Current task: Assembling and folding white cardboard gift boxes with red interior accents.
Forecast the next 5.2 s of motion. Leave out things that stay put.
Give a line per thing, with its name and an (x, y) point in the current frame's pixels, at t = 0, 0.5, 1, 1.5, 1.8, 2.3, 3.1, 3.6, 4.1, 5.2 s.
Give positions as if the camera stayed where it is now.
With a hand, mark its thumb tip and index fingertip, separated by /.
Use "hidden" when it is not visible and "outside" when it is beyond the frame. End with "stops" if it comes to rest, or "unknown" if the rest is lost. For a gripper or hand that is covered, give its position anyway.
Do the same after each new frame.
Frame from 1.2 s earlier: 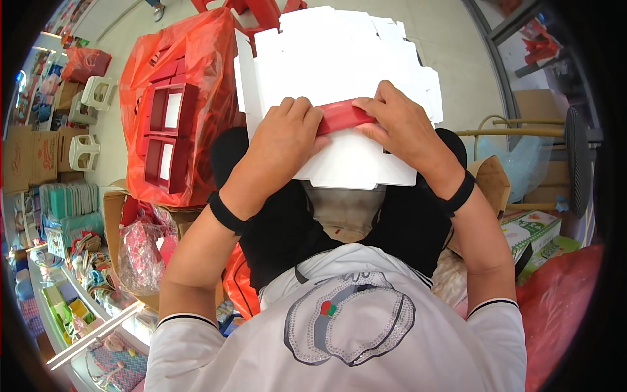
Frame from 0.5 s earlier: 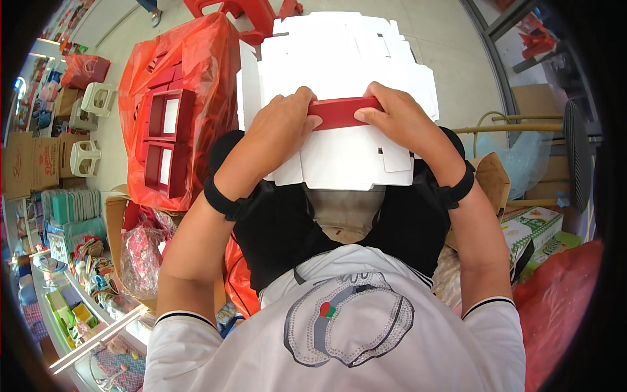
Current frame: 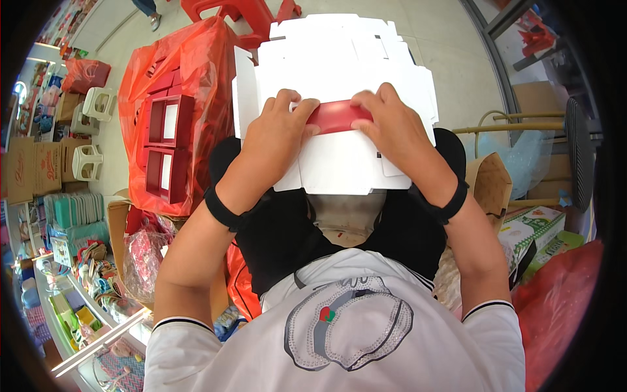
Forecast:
white and red cardboard box blank: (333, 80) (335, 78) (336, 81) (335, 47) (337, 16) (354, 82) (340, 101) (341, 98) (343, 87) (344, 84)
left hand: (313, 130)/(314, 105) (310, 132)/(310, 103) (304, 128)/(304, 121) (295, 91)/(297, 83) (285, 73)/(286, 67) (265, 80)/(275, 68) (342, 202)/(349, 146) (311, 183)/(322, 158) (302, 126)/(272, 92) (327, 121)/(313, 115)
right hand: (358, 124)/(362, 104) (369, 122)/(367, 113) (442, 113)/(432, 78) (436, 101)/(435, 63) (438, 92)/(452, 49) (439, 133)/(464, 107) (399, 168)/(409, 136) (386, 186)/(387, 160) (379, 147)/(389, 141) (379, 134)/(392, 132)

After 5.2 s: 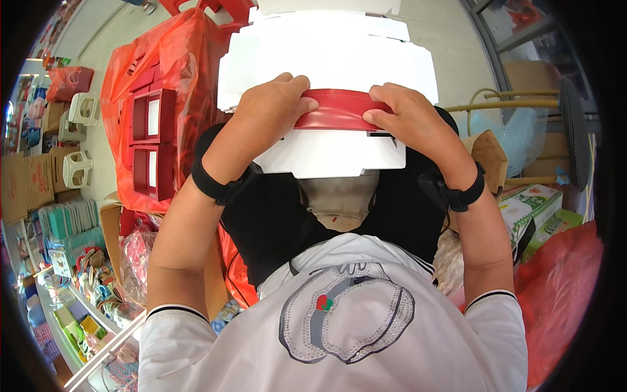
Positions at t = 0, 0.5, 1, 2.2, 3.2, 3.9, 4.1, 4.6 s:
white and red cardboard box blank: (328, 64) (328, 62) (327, 59) (330, 57) (327, 56) (341, 76) (335, 79) (329, 76)
left hand: (313, 103)/(298, 98) (315, 132)/(320, 101) (309, 131)/(318, 105) (312, 101)/(325, 77) (326, 113)/(330, 92) (269, 88)/(286, 83) (313, 120)/(325, 115) (308, 155)/(314, 136)
right hand: (367, 113)/(381, 111) (368, 114)/(380, 107) (358, 134)/(361, 109) (364, 102)/(361, 75) (426, 115)/(424, 79) (394, 147)/(386, 135) (378, 156)/(369, 140) (359, 148)/(358, 134)

